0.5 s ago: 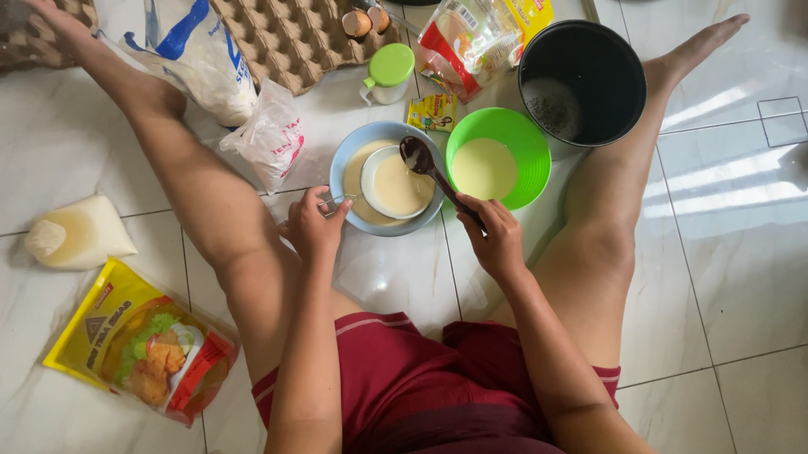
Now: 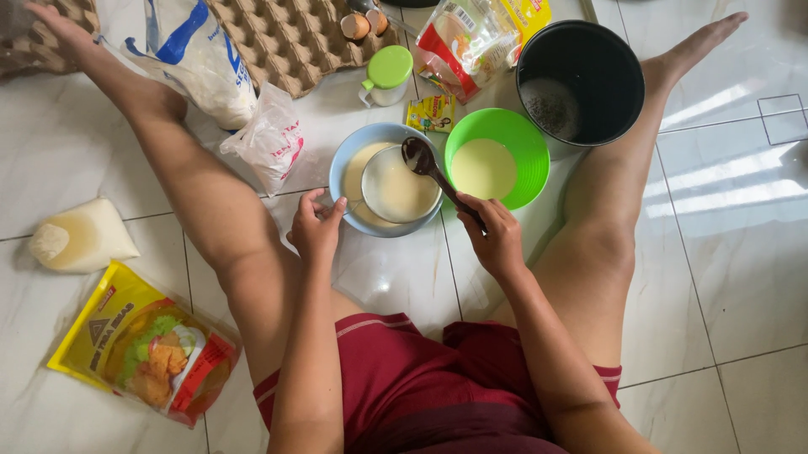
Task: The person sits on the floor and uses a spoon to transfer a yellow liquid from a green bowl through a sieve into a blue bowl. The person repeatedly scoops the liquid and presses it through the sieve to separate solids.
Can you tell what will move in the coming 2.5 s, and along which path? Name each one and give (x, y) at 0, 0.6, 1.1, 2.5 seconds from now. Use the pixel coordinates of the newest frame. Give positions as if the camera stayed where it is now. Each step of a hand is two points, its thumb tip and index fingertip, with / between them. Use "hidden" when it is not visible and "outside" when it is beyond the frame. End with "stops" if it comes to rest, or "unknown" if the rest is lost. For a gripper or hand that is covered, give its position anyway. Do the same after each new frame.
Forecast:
dark brown spoon: (437, 175) (432, 189) (443, 180) (422, 188)
small round metal sieve: (400, 184) (397, 182) (383, 181) (389, 184)
left hand: (344, 202)/(322, 194) (337, 200)/(320, 194) (321, 198)/(310, 196) (325, 200)/(312, 198)
right hand: (461, 211)/(459, 195) (454, 218)/(454, 202) (466, 211)/(466, 195) (444, 213)/(444, 198)

